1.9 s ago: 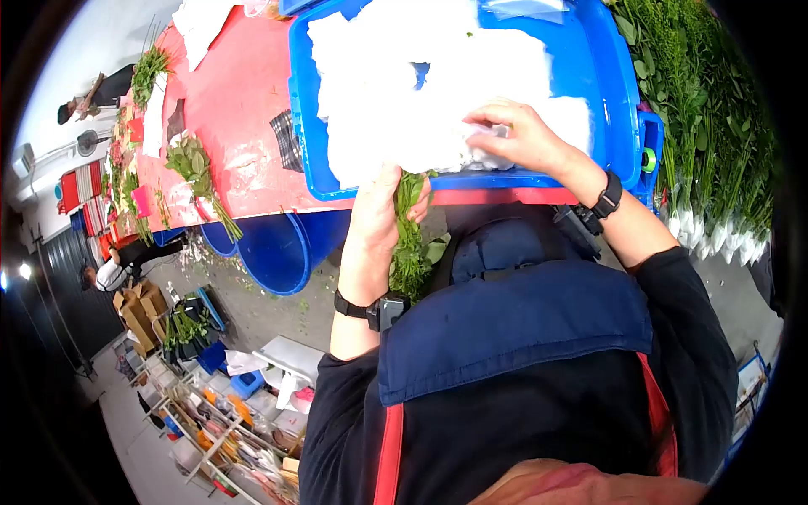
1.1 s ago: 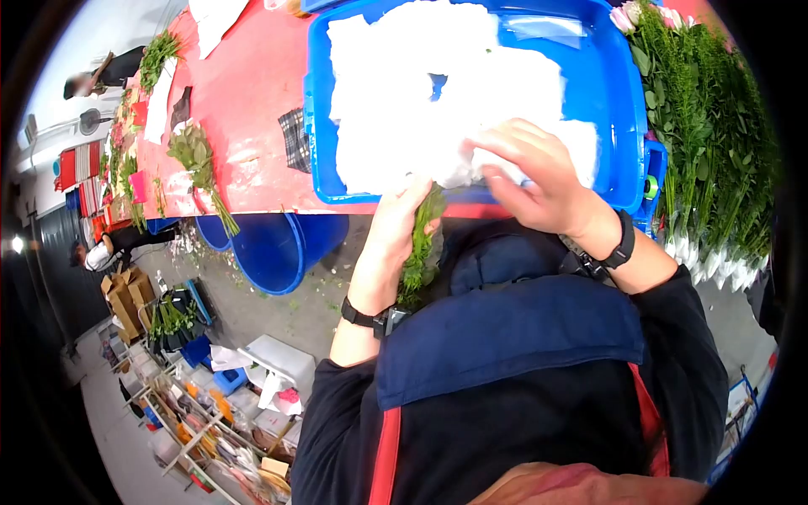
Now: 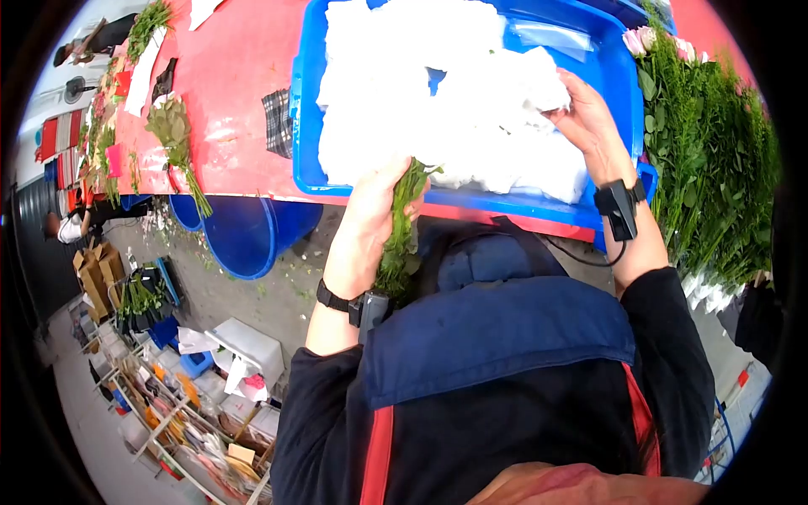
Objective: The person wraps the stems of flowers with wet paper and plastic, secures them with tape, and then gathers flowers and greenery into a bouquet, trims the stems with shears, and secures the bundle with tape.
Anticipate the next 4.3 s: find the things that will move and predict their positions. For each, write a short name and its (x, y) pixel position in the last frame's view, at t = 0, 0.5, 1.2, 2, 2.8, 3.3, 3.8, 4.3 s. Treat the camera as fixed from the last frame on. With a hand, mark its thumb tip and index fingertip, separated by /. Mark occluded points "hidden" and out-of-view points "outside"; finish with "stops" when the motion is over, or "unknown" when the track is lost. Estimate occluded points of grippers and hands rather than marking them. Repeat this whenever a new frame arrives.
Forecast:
bouquet of pink roses with feathery greenery: (400, 240) (416, 227) (447, 231) (445, 229) (395, 242) (390, 270) (349, 275) (365, 249)
wet white paper sheet: (410, 141) (447, 127) (482, 141) (479, 121) (385, 138) (380, 166) (354, 170) (421, 158)
clear plastic bag: hidden hidden hidden hidden (515, 55) (438, 167) (427, 178) (432, 194)
left hand: (396, 145)/(418, 174) (419, 140)/(440, 159) (473, 136)/(494, 167) (471, 139)/(482, 153) (383, 152)/(394, 164) (387, 181)/(390, 170) (347, 186)/(365, 185) (394, 171)/(407, 176)
right hand: (555, 72)/(542, 67) (468, 134)/(469, 110) (494, 151)/(461, 125) (476, 130)/(456, 115) (531, 84)/(524, 80) (447, 144)/(457, 130) (434, 153)/(448, 158) (427, 172)/(426, 157)

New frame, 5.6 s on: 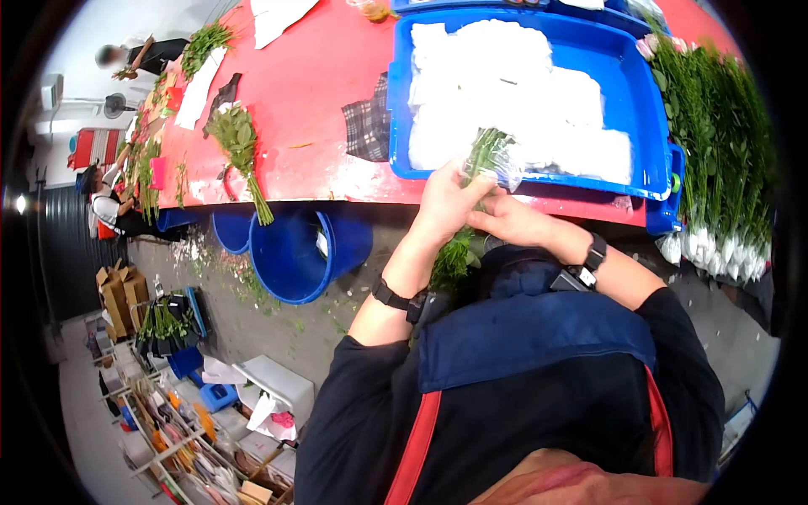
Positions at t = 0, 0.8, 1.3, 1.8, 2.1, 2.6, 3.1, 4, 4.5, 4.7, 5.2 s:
bouquet of pink roses with feathery greenery: (456, 250) (538, 261) (600, 283) (592, 315) (524, 285) (506, 329) (534, 329) hidden (741, 157) hidden hidden
wet white paper sheet: (497, 124) (642, 187) (697, 250) (719, 284) (681, 233) (680, 307) (680, 264) hidden hidden hidden hidden
clear plastic bag: (496, 154) (636, 197) (692, 253) (715, 285) (678, 235) (677, 309) (677, 266) hidden hidden hidden hidden
left hand: (492, 175)/(491, 170) (622, 230)/(612, 224) (675, 276)/(663, 274) (689, 309)/(680, 302) (653, 253)/(646, 251) (646, 329)/(637, 318) (654, 294)/(643, 288) (760, 323)/(769, 317) (503, 230)/(488, 221) (311, 205)/(309, 201) (265, 182)/(264, 194)
right hand: (465, 227)/(466, 217) (649, 255)/(647, 252) (681, 287)/(680, 285) (671, 257)/(673, 246) (670, 289)/(667, 295) (681, 297)/(666, 283) (659, 300)/(655, 303) (767, 269)/(766, 275) (758, 235)/(766, 245) (749, 213)/(759, 209) (446, 111)/(432, 98)

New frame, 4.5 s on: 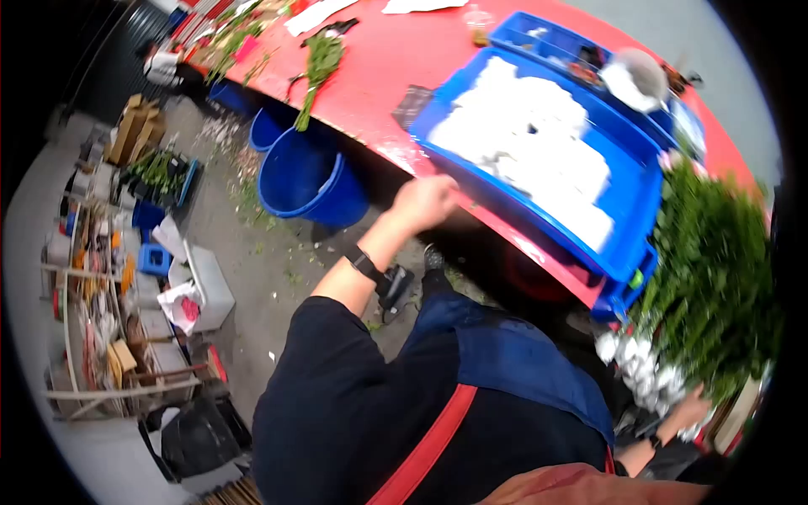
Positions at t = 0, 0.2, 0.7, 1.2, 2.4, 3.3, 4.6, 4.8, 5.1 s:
bouquet of pale roses with broad leaves: (321, 66) (321, 66) (322, 65) (312, 60) (483, 193) (514, 198) (464, 176) (449, 155) (451, 156)
wet white paper sheet: hidden hidden hidden hidden (588, 224) (591, 164) (546, 138) (512, 114) (514, 116)
left hand: (456, 197)/(451, 188) (341, 123)/(342, 121) (321, 100)/(314, 108) (364, 103)/(369, 103) (530, 184)/(515, 189) (562, 192)/(555, 195) (530, 138)/(525, 155) (511, 111)/(510, 126) (510, 116)/(509, 131)
right hand: (704, 383)/(708, 399) (702, 329)/(716, 333) (464, 96)/(461, 85) (355, 113)/(369, 120) (587, 247)/(591, 239) (592, 180)/(597, 163) (543, 138)/(550, 138) (527, 155)/(537, 155) (540, 159)/(543, 161)

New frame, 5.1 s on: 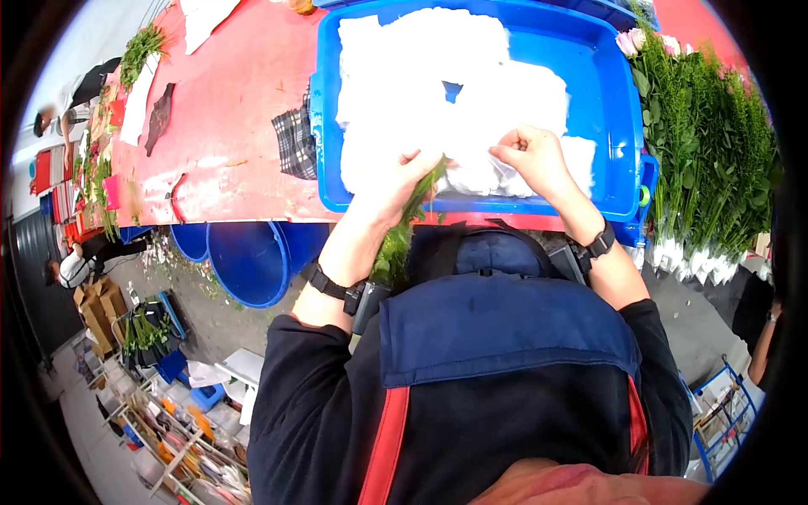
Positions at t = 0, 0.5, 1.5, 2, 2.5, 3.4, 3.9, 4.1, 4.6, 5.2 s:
bouquet of pale roses with broad leaves: (399, 240) (406, 236) (440, 303) (428, 333) (475, 350) (594, 330) (528, 327) (486, 327) (480, 384) (606, 326)
wet white paper sheet: (442, 136) (419, 122) (473, 184) (472, 214) (549, 250) (671, 287) (670, 270) (643, 272) (650, 322) hidden
clear plastic bag: hidden (558, 114) (498, 222) (473, 249) (543, 256) (666, 289) (666, 271) (640, 273) (646, 325) hidden
left hand: (439, 147)/(447, 160) (422, 136)/(423, 147) (491, 203)/(465, 188) (463, 273)/(465, 253) (533, 305)/(531, 278) (648, 314)/(635, 310) (634, 293)/(623, 287) (607, 286)/(600, 285) (607, 349)/(594, 341) (653, 327)/(651, 322)
right hand: (497, 153)/(501, 152) (568, 117)/(567, 116) (519, 257)/(519, 254) (435, 300)/(430, 288) (522, 298)/(518, 292) (648, 296)/(650, 283) (628, 274)/(626, 271) (638, 311)/(635, 319) (624, 307)/(620, 306) (653, 343)/(660, 330)

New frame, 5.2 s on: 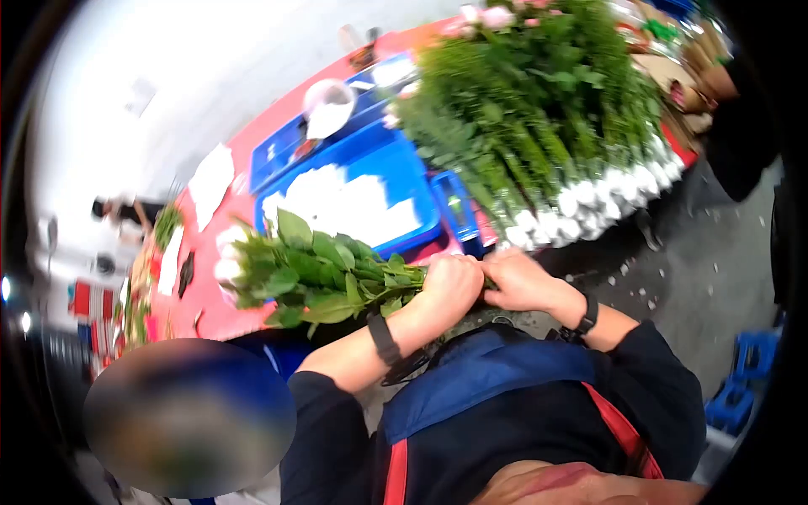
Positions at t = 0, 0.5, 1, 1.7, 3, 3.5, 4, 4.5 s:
bouquet of pale roses with broad leaves: (328, 271) (556, 59) hidden hidden hidden hidden hidden hidden
left hand: (470, 278)/(461, 274) (486, 253)/(491, 230) (337, 464)/(335, 461) (235, 487)/(235, 486) (148, 400)/(148, 399) (137, 362)/(138, 362) (142, 350)/(144, 351) (139, 348)/(142, 348)
right hand: (488, 293)/(485, 276) (599, 150)/(613, 135) (416, 222)/(415, 202) (236, 388)/(236, 382) (145, 383)/(147, 380) (140, 367)/(142, 366) (145, 350)/(149, 350) (144, 349)/(147, 348)

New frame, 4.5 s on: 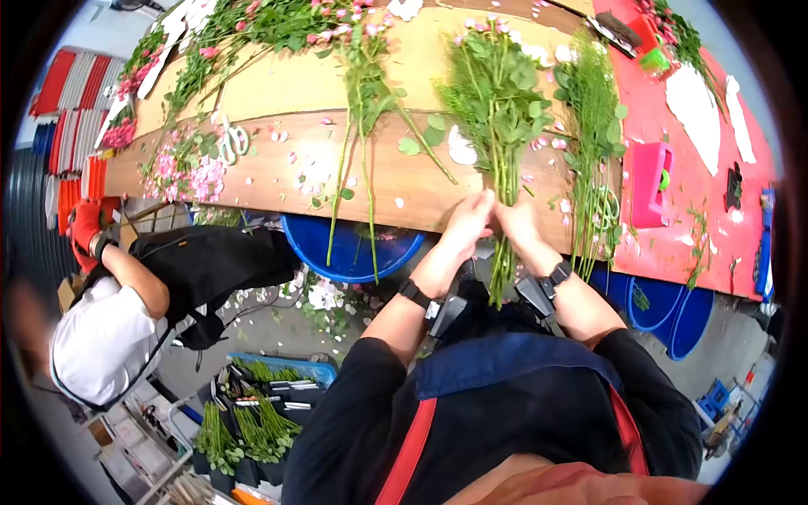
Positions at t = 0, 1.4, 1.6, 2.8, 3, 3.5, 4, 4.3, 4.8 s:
bunch of long-stemmed pink flowers and greenery: (499, 120) (496, 132) (490, 144) (611, 202) (605, 213) (626, 267) (635, 212) (615, 218) (620, 223)
left hand: (493, 193)/(497, 199) (547, 222)/(566, 202) (551, 259)/(552, 248) (647, 282)/(649, 279) (641, 281)/(641, 274) (641, 300)/(639, 275) (642, 322)/(637, 307) (652, 268)/(650, 256) (653, 283)/(653, 261)
right hand: (490, 200)/(502, 199) (538, 263)/(550, 246) (551, 271)/(561, 252) (651, 308)/(659, 274) (677, 295)/(693, 276) (689, 308)/(699, 299) (662, 304)/(662, 277) (656, 301)/(664, 278) (658, 301)/(665, 293)

